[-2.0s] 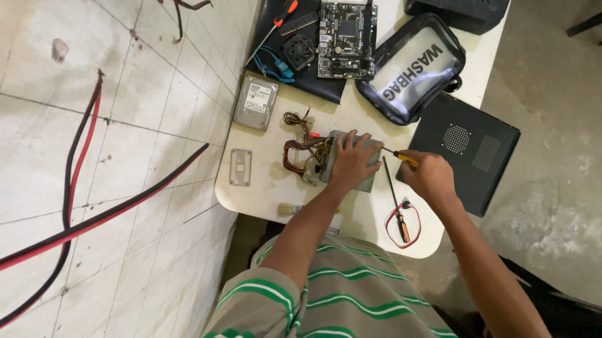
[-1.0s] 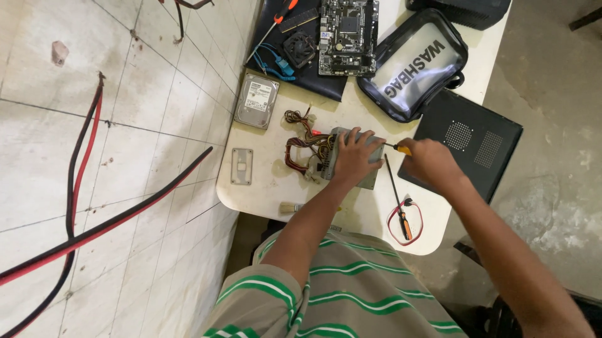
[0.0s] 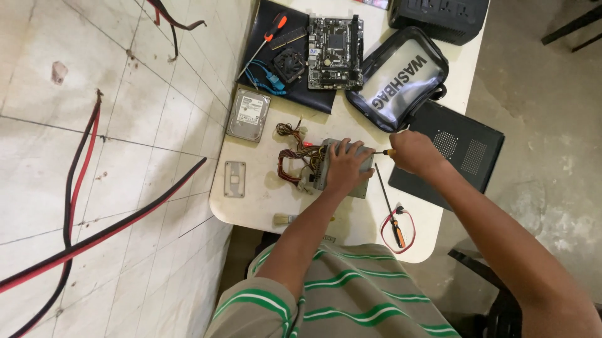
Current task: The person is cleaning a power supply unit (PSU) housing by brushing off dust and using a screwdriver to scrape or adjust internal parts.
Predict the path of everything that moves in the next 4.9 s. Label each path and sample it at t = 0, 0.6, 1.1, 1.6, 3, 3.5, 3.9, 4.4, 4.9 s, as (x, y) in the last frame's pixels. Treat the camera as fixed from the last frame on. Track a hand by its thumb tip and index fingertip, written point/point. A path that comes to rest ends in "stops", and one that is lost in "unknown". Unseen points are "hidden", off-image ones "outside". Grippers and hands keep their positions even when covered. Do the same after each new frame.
right hand: (392, 156)/(398, 149) (397, 159)/(398, 158) (380, 158)/(390, 147) (391, 154)/(394, 149) (393, 161)/(399, 160) (392, 160)/(399, 160) (389, 157)/(395, 161) stops

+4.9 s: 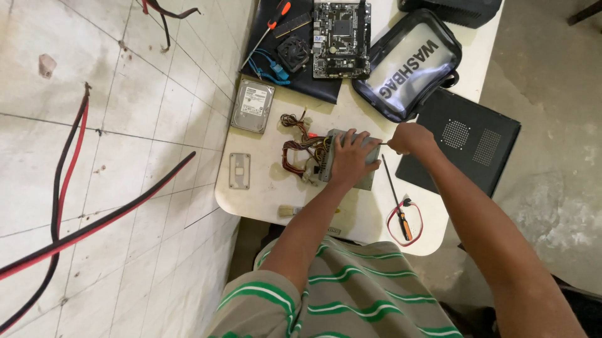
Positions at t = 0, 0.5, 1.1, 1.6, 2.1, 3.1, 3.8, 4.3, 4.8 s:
yellow-handled screwdriver: (389, 144) (425, 155) (389, 210) (386, 225) (403, 209) (381, 185) (390, 186) (391, 191) (396, 207)
left hand: (378, 161)/(380, 141) (306, 165)/(306, 159) (319, 198)/(317, 199) (370, 211)/(370, 212) (387, 194)/(387, 196) (368, 179)/(377, 164) (367, 182)/(367, 179) (367, 194)/(370, 190) (368, 193)/(370, 189)
right hand: (397, 146)/(400, 153) (428, 161)/(437, 185) (387, 212)/(382, 212) (369, 219)/(371, 215) (389, 201)/(392, 196) (371, 194)/(375, 192) (371, 194)/(379, 192) (369, 195)/(385, 199) (399, 216)/(398, 206)

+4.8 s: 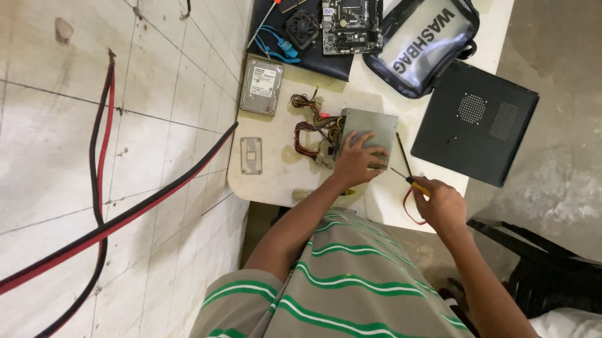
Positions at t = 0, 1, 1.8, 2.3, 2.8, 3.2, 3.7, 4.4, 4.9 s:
yellow-handled screwdriver: (413, 182) (396, 169) (403, 169) (404, 171) (397, 170) (407, 173) stops
right hand: (416, 192)/(415, 181) (416, 190)/(410, 184) (414, 178)/(418, 179) (421, 190)/(417, 179) (413, 190)/(405, 181) (406, 184)/(411, 173) (411, 165)/(405, 176) (406, 182)/(410, 180) (409, 165)/(404, 181)

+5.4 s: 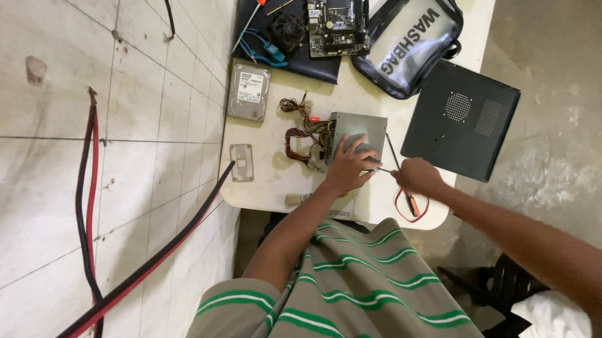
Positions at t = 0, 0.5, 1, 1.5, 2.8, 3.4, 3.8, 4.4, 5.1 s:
right hand: (393, 176)/(408, 183) (398, 185)/(401, 187) (411, 181)/(404, 174) (406, 184)/(404, 174) (404, 180)/(407, 174) (400, 179)/(404, 176) (399, 169)/(397, 182) (394, 170)/(399, 179) (397, 175)/(399, 181)

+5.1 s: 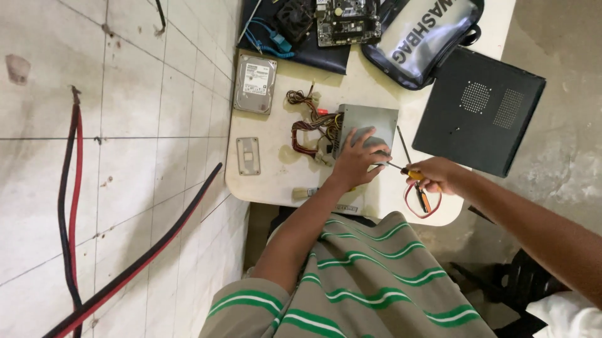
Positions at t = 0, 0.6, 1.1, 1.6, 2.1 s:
yellow-handled screwdriver: (409, 173) (391, 165) (406, 166) (398, 166) (409, 163)
right hand: (406, 170)/(408, 176) (407, 180)/(404, 182) (405, 166)/(405, 175) (412, 182)/(414, 182) (410, 161)/(409, 170)

